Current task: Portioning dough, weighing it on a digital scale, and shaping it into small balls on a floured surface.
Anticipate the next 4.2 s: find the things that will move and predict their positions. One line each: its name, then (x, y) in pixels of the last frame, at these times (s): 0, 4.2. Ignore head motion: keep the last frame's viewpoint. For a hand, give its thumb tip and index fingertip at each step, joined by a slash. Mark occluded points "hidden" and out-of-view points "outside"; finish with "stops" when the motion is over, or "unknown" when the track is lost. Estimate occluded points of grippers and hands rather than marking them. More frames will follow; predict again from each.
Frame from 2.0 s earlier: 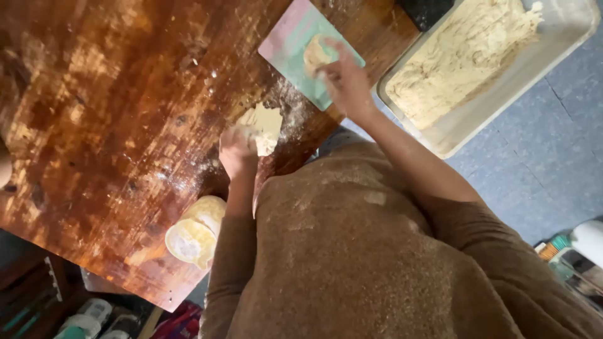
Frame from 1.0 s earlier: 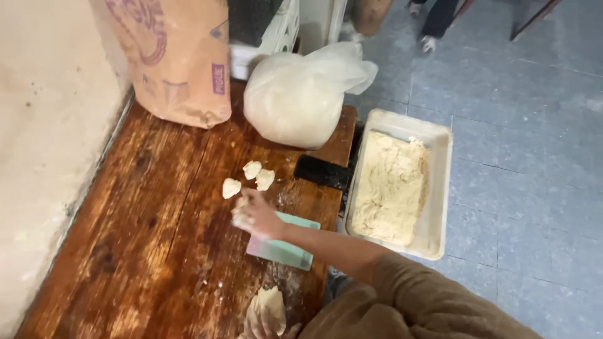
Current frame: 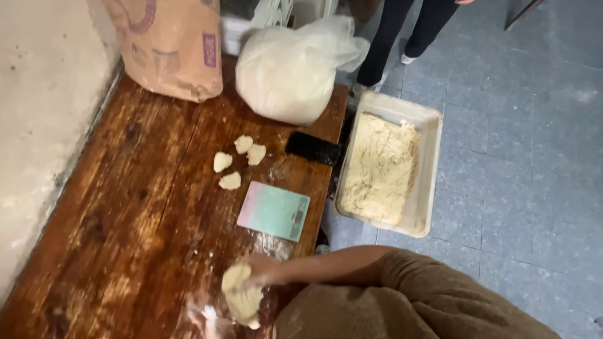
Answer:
large dough lump: (242, 295) (239, 279)
right hand: (236, 295)/(234, 281) (238, 273)/(236, 275)

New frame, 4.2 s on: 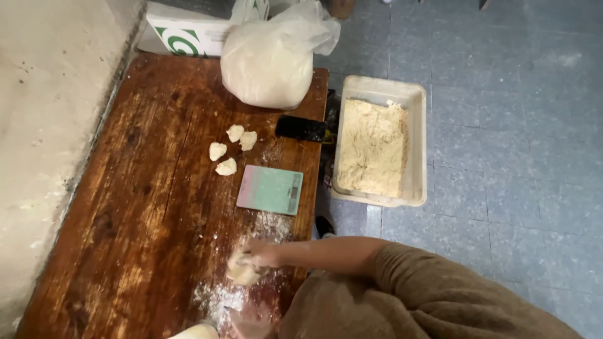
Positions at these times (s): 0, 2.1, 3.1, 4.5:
large dough lump: (243, 267) (225, 304) (249, 257) (256, 256)
left hand: (214, 314)/(230, 288) (208, 320)/(194, 305) (272, 266)/(237, 239) (269, 251)/(266, 244)
right hand: (241, 262)/(240, 264) (216, 284)/(216, 262) (227, 256)/(220, 245) (242, 270)/(235, 251)

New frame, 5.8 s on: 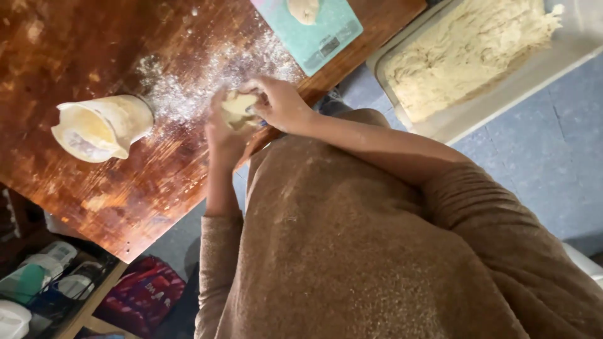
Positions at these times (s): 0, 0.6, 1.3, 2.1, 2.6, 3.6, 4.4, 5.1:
large dough lump: (239, 109) (267, 114) (271, 121) (237, 125) (209, 132) (198, 107) (260, 114) (247, 114)
small dough ball: (303, 9) (303, 9) (303, 9) (303, 9) (296, 15) outside stops
left hand: (250, 123)/(219, 88) (261, 114)/(261, 88) (268, 122)/(256, 111) (193, 119)/(242, 105) (168, 142)/(186, 113) (255, 144)/(179, 68) (287, 115)/(276, 103) (268, 108)/(248, 92)
right hand: (250, 106)/(246, 76) (270, 105)/(266, 100) (327, 24)/(328, 25) (240, 121)/(241, 94) (296, 35)/(295, 15) (260, 69)/(178, 56) (298, 47)/(217, 65) (244, 140)/(213, 109)

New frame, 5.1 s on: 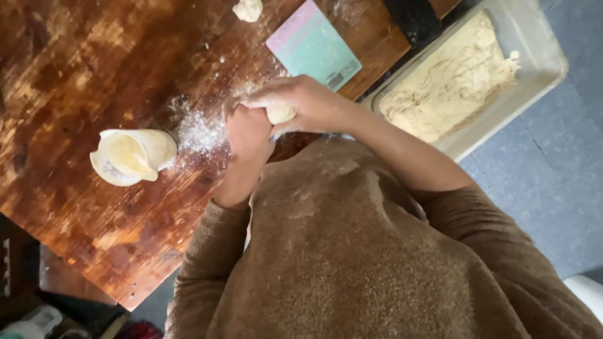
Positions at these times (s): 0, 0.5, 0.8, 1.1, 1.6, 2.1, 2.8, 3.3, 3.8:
large dough lump: (270, 116) (253, 145) (252, 135) (261, 129) (262, 140) (262, 140) hidden hidden (248, 151)
small dough ball: (282, 113) (317, 46) (317, 46) (317, 46) (317, 46) (313, 95) (315, 76) (336, 64) (336, 64)
left hand: (285, 115)/(269, 102) (247, 114)/(234, 90) (232, 108)/(245, 109) (214, 121)/(227, 118) (266, 179)/(238, 139) (295, 126)/(279, 99) (309, 86)/(305, 73) (307, 88)/(273, 34) (251, 158)/(235, 148)

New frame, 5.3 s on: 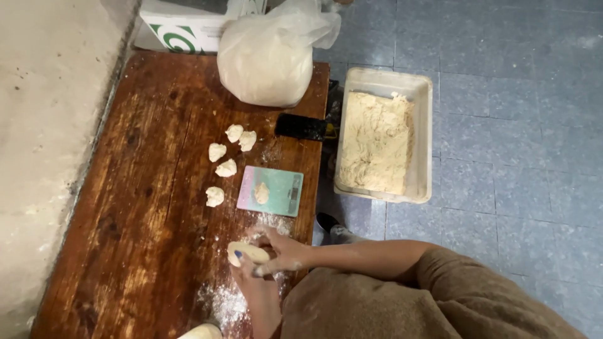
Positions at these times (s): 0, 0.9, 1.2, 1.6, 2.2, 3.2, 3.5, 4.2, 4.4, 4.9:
large dough lump: (248, 254) (252, 238) (231, 226) (231, 241) (235, 238) (232, 297) (247, 281) (239, 287) (238, 290) (251, 288)
small dough ball: (261, 193) (261, 193) (261, 193) hidden hidden (199, 203) (198, 231) stops
left hand: (245, 256)/(239, 248) (275, 248)/(258, 228) (256, 227)/(240, 221) (246, 235)/(229, 227) (238, 239)/(232, 235) (244, 293)/(249, 303) (258, 297)/(250, 296) (207, 300)/(215, 286) (205, 296)/(206, 291) (253, 286)/(247, 281)
right hand: (256, 269)/(252, 236) (247, 212)/(244, 180) (262, 157)/(220, 179) (233, 183)/(198, 220) (219, 259)/(186, 233) (204, 208)/(192, 196) (251, 294)/(225, 293) (243, 266)/(241, 267) (240, 264)/(238, 266) (259, 279)/(252, 281)

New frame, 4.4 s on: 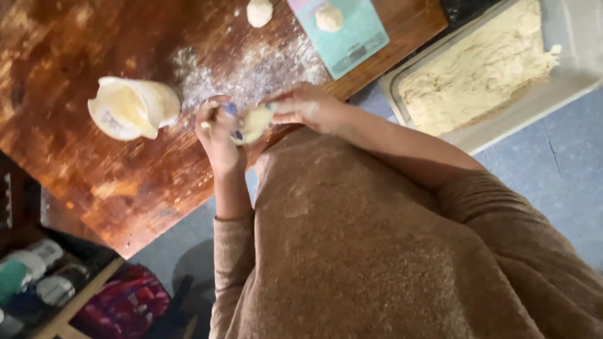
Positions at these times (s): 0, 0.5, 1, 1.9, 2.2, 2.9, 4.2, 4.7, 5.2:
large dough lump: (253, 124) (260, 128) (244, 136) (247, 140) (261, 131) (279, 90) (301, 112) (260, 144) (253, 134)
small dough ball: (328, 18) (328, 18) (331, 29) outside outside hidden hidden hidden hidden
small dough ball: hidden hidden hidden hidden hidden hidden (306, 112) outside outside
left hand: (221, 105)/(223, 100) (264, 129)/(263, 121) (211, 130)/(236, 121) (221, 145)/(224, 132) (218, 129)/(233, 113) (299, 97)/(274, 71) (305, 117)/(292, 119) (283, 137)/(263, 107) (268, 129)/(239, 90)
right hand: (273, 102)/(266, 99) (288, 139)/(277, 134) (334, 25)/(340, 13) outside (248, 107)/(240, 75) (295, 72)/(266, 50) (300, 132)/(282, 100) (312, 88)/(309, 28) (274, 129)/(266, 129)

